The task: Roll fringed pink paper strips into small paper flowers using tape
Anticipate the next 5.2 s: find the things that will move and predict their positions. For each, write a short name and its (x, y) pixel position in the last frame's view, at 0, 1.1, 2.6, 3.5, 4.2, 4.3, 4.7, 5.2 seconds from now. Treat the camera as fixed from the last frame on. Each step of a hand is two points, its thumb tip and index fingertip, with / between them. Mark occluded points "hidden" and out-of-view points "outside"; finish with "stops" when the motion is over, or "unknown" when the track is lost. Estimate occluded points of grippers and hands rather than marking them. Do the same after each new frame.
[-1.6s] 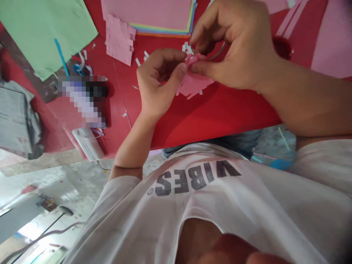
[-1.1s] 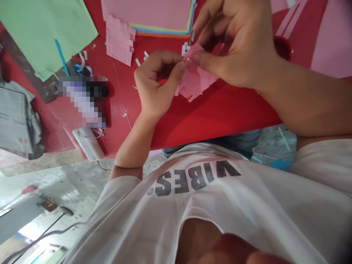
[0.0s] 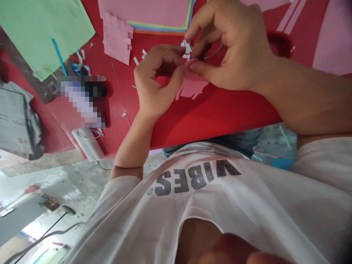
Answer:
left hand: (188, 77)/(188, 70) (183, 65)/(177, 66) (183, 67)/(184, 67) (184, 66)/(180, 65) (188, 67)/(183, 67) (189, 68)/(185, 67) (183, 63)/(178, 61) (181, 58)/(180, 59)
right hand: (196, 70)/(187, 38) (196, 60)/(190, 60) (193, 70)/(190, 70) (194, 61)/(193, 60) (197, 58)/(193, 59) (197, 57)/(193, 59) (195, 65)/(189, 57) (196, 62)/(190, 60)

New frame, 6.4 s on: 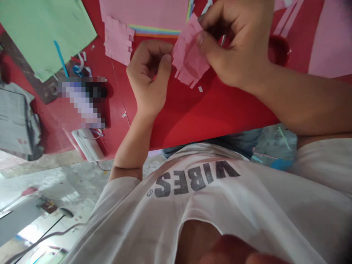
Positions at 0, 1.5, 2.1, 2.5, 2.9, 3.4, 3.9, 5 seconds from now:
fringed pink paper piece: (190, 53) (190, 60) (191, 66) (192, 67) (193, 70) (193, 74) (190, 73) (190, 74)
left hand: (170, 58)/(170, 53) (178, 70)/(179, 44) (176, 65)/(178, 53) (176, 62)/(180, 61) (179, 65)/(182, 61) (182, 66)/(183, 66) (179, 64)/(178, 63) (179, 64)/(178, 66)
right hand: (204, 36)/(199, 41) (199, 46)/(194, 46) (196, 49)/(191, 48) (196, 53)/(191, 52) (195, 59)/(190, 54) (195, 62)/(192, 59) (193, 63)/(188, 60) (197, 62)/(184, 50)

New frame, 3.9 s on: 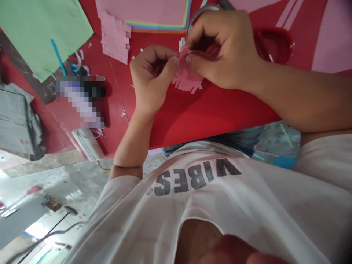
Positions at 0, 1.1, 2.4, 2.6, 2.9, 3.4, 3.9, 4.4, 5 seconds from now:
fringed pink paper piece: (189, 70) (188, 70) (193, 70) (193, 70) (194, 73) (192, 72) (190, 74) (189, 71) (181, 50)
left hand: (177, 60)/(177, 59) (178, 60)/(176, 62) (187, 71)/(183, 58) (188, 69)/(184, 57) (179, 63)/(175, 50) (182, 64)/(176, 62) (180, 62)/(173, 66) (170, 62)/(177, 59) (173, 57)/(169, 48)
right hand: (192, 59)/(187, 55) (196, 58)/(182, 45) (190, 63)/(186, 53) (189, 63)/(187, 54) (193, 61)/(187, 59) (193, 58)/(188, 58) (191, 65)/(185, 65) (191, 65)/(187, 62) (211, 17)/(204, 9)

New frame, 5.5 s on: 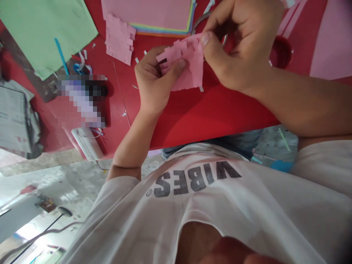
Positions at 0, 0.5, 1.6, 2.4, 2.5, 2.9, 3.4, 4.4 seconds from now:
fringed pink paper piece: (184, 63) (179, 60) (187, 70) (189, 76) (190, 78) (193, 74) (195, 69) (198, 71)
left hand: (182, 66)/(175, 53) (181, 63)/(171, 50) (186, 74)/(191, 49) (183, 60)/(187, 62) (183, 58)/(188, 64) (182, 63)/(188, 62) (179, 73)/(181, 56) (180, 64)/(178, 62)
right hand: (208, 35)/(205, 40) (208, 39)/(205, 46) (200, 63)/(199, 63) (198, 66)/(191, 63) (199, 64)/(190, 62) (196, 61)/(191, 60) (200, 53)/(193, 53) (192, 65)/(188, 43)

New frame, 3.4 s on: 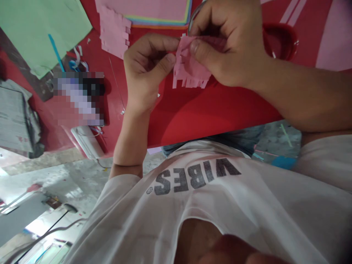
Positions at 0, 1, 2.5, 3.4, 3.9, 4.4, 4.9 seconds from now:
fringed pink paper piece: (193, 62) (197, 65) (199, 59) (199, 57) (200, 59) (197, 63) (196, 67)
left hand: (176, 67)/(178, 48) (177, 57)/(175, 55) (176, 84)/(175, 46) (178, 91)/(175, 43) (180, 94)/(178, 48) (181, 75)/(178, 50) (185, 74)/(183, 52)
right hand: (198, 44)/(191, 45) (190, 57)/(185, 34) (188, 65)/(184, 31) (190, 63)/(184, 29) (192, 47)/(187, 33) (192, 45)/(188, 40) (190, 55)/(190, 52)

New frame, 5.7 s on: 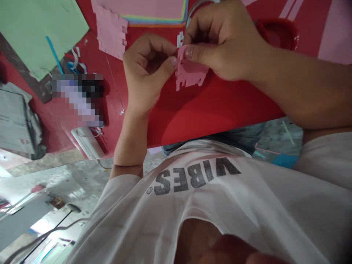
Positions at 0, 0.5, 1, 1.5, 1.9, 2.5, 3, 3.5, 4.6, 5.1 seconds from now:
fringed pink paper piece: (191, 68) (190, 69) (190, 70) (190, 69) (191, 68) (192, 67) (192, 67) (194, 66) (196, 69) (175, 44)
left hand: (176, 67)/(171, 48) (185, 66)/(177, 57) (185, 60)/(175, 54) (183, 62)/(177, 49) (181, 60)/(182, 53) (182, 63)/(178, 54) (181, 61)/(179, 52) (179, 70)/(179, 51) (184, 70)/(182, 53) (150, 44)/(145, 31)
right hand: (186, 58)/(184, 53) (186, 57)/(184, 54) (186, 56)/(184, 56) (188, 55)/(185, 57) (184, 58)/(184, 55) (188, 63)/(189, 63) (189, 64)/(185, 61) (189, 61)/(187, 59) (188, 67)/(189, 66) (193, 37)/(190, 7)

